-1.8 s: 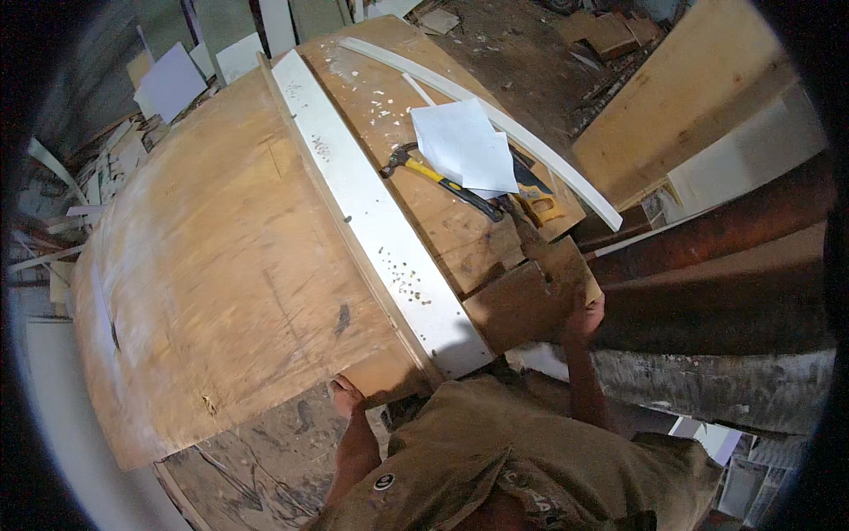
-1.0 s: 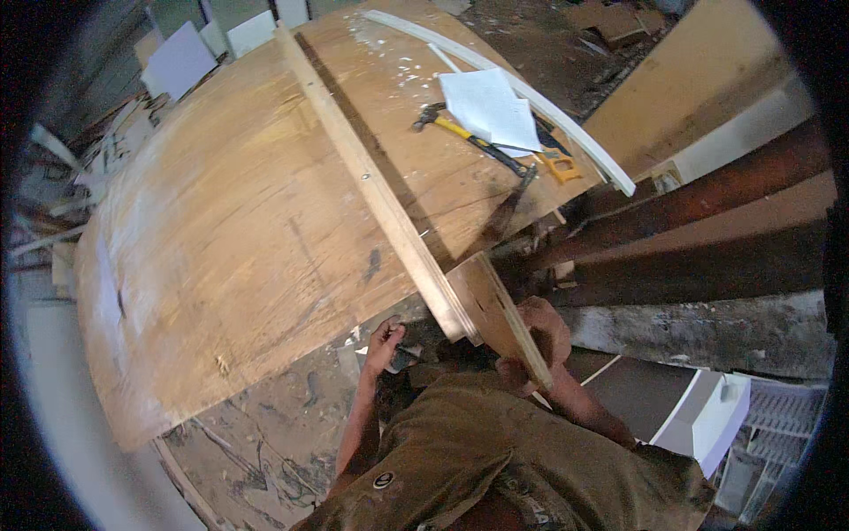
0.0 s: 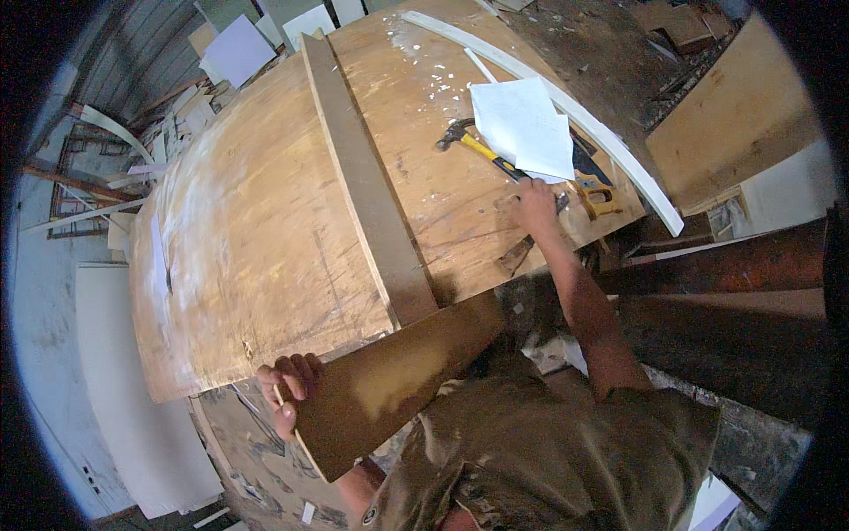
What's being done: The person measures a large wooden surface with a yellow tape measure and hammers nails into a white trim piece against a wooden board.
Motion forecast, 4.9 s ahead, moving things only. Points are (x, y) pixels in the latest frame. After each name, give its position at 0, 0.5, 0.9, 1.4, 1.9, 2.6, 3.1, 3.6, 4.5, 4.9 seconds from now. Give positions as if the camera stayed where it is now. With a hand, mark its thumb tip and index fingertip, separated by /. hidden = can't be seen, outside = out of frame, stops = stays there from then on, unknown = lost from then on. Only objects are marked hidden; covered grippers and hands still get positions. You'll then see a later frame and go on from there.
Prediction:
wooden T-shaped guide with white strip: (370, 199) (372, 188) (303, 222) (302, 213) (368, 187) (379, 182) stops
yellow and black claw hammer: (491, 157) (490, 158) (465, 172) (452, 245) (451, 253) stops
left hand: (288, 406)/(273, 374) (283, 407)/(271, 380) (329, 381)/(331, 339) (331, 390)/(327, 343) (292, 406)/(275, 376) (286, 413)/(269, 377) (289, 414)/(272, 371) (292, 411)/(273, 374) (291, 407)/(270, 383) (287, 405)/(270, 385)
right hand: (514, 201)/(524, 183) (504, 182)/(510, 167) (464, 170)/(466, 177) (460, 248)/(462, 249) (446, 276)/(445, 274) stops

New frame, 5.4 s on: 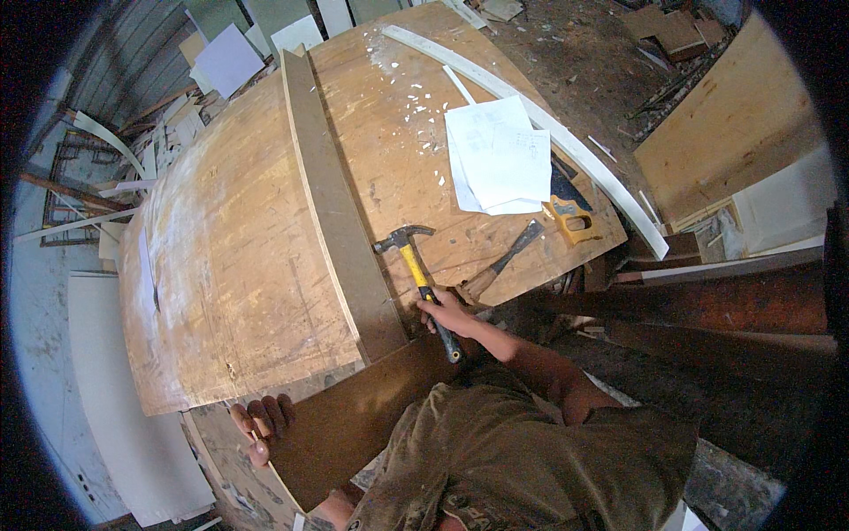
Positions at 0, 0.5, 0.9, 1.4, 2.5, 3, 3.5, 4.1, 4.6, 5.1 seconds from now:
wooden T-shaped guide with white strip: (338, 226) (339, 228) (339, 228) (334, 232) (299, 312) (294, 313) (269, 367) (315, 242) (319, 209) (311, 200)
yellow and black claw hammer: (423, 287) (423, 286) (423, 286) (427, 285) (407, 323) (404, 324) (448, 363) (402, 293) (395, 298) (388, 280)
left hand: (260, 444)/(246, 426) (262, 443)/(246, 425) (261, 442)/(245, 423) (263, 441)/(247, 420) (249, 367)/(246, 357) (249, 346)/(245, 339) (254, 442)/(256, 425) (250, 397)/(241, 383) (286, 363)/(281, 349) (284, 357)/(281, 343)
right hand: (418, 302)/(417, 300) (418, 302)/(417, 301) (419, 303)/(416, 300) (421, 302)/(422, 302) (403, 343)/(406, 317) (398, 340)/(400, 331) (442, 375)/(444, 373) (398, 313)/(398, 312) (389, 323)/(387, 316) (377, 300)/(382, 313)

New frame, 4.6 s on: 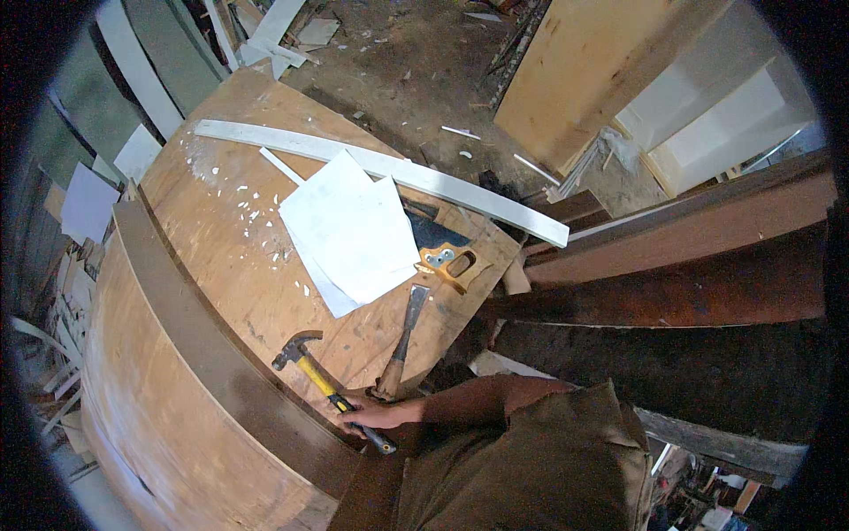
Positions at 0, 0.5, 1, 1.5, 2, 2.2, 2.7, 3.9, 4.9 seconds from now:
wooden T-shaped guide with white strip: (216, 358) (205, 353) (199, 345) (228, 370) (215, 373) (214, 373) (212, 373) (211, 357) (360, 515)
yellow and black claw hammer: (332, 393) (314, 379) (280, 362) (277, 340) (234, 299) (232, 299) (227, 306) (189, 250) (200, 237)
left hand: (278, 511)/(266, 502) (274, 508)/(263, 497) (273, 522)/(263, 512) outside outside outside outside outside (279, 523)/(268, 522)
right hand: (339, 419)/(334, 412) (317, 404)/(328, 414) (282, 379)/(288, 381) (285, 358)/(290, 359) (244, 315)/(248, 313) (243, 314)/(248, 311) (238, 318)/(244, 320) (194, 261)/(206, 260) (311, 500)/(301, 507)

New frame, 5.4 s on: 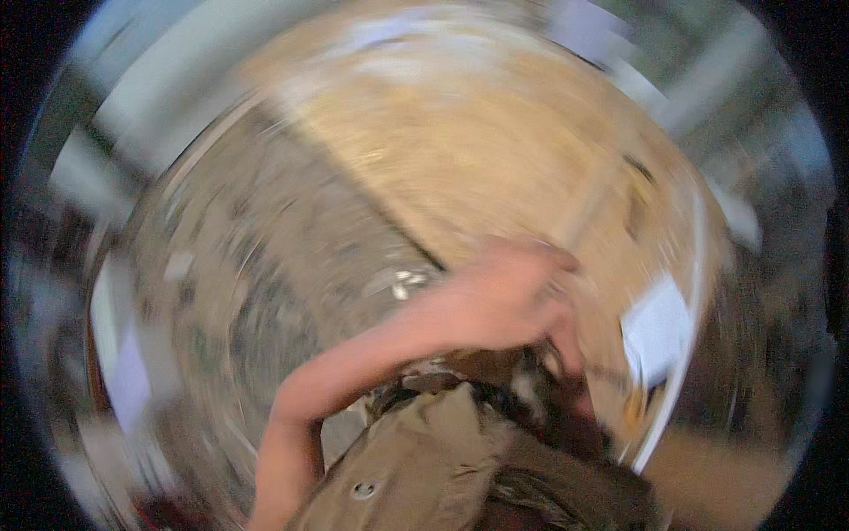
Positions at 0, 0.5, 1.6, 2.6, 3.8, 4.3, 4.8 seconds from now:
wooden T-shaped guide with white strip: (573, 232) (566, 245) (494, 201) (428, 180) (459, 155) stops
lavender laminate strip: (378, 32) (378, 32) (378, 32) (378, 32) (378, 32) (378, 32) (394, 19)
left hand: (549, 299)/(558, 276) (550, 388)/(590, 375) (361, 241)/(367, 249) (267, 194)/(272, 195) (288, 111)/(290, 114) (349, 57)/(357, 48) (362, 37)/(367, 37)
right hand: (528, 311)/(530, 284) (486, 388)/(513, 373) (395, 296)/(418, 301) (364, 313)/(367, 306) (380, 300)/(382, 292) (283, 255)/(284, 261) (258, 228)/(255, 236)

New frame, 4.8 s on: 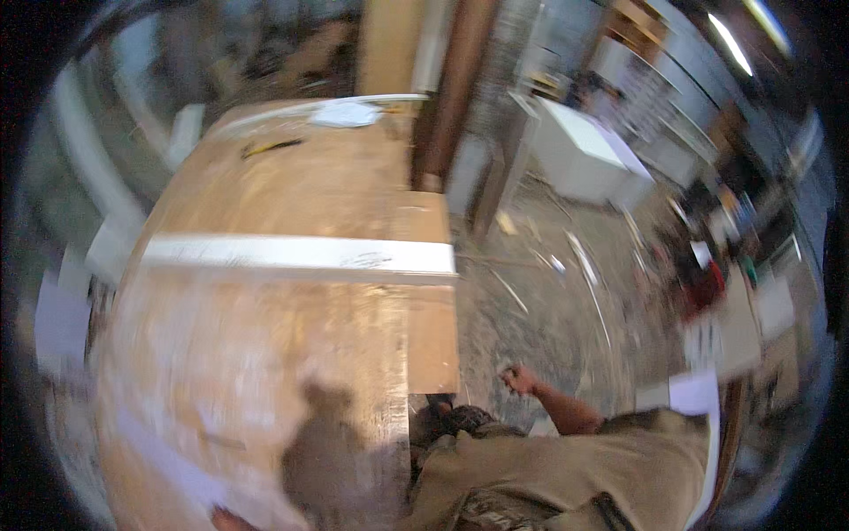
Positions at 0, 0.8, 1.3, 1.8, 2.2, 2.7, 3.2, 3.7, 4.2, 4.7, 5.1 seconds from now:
lavender laminate strip: (166, 465) (165, 455) (166, 462) (168, 465) (157, 469) (186, 493) (174, 469) hidden hidden hidden hidden
left hand: (217, 502)/(212, 500) (213, 490)/(215, 506) (226, 489)/(214, 501) (232, 490)/(217, 499) (221, 499)/(213, 510) (243, 523)/(242, 522) (231, 482)/(231, 468) (287, 283)/(285, 259) (490, 425)/(490, 415) (510, 373)/(495, 374) (523, 357)/(509, 358)
right hand: (502, 378)/(507, 382) (484, 396)/(487, 395) (481, 401)/(482, 400) (481, 394)/(483, 387) (493, 401)/(496, 395) (495, 392)/(491, 394) (489, 362)/(490, 373) (520, 389)/(516, 397) (530, 414)/(527, 418) (604, 382)/(599, 386) (559, 450)/(556, 457)

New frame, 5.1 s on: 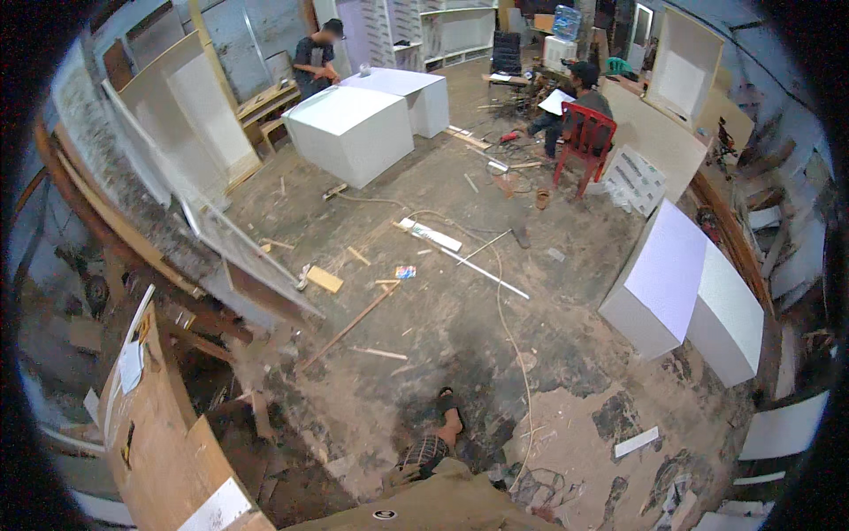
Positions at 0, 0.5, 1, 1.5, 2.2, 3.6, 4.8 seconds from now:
left hand: (395, 480)/(392, 477) (431, 327)/(429, 325) (465, 370)/(462, 374) (470, 371)/(473, 376) (449, 382)/(447, 386) (314, 292)/(312, 302) (261, 221)/(261, 225)
right hand: (528, 496)/(532, 499) (525, 435)/(528, 438) (555, 347)/(554, 348) (550, 300)/(551, 303) (515, 334)/(515, 337) (382, 231)/(383, 234) (304, 160)/(306, 163)

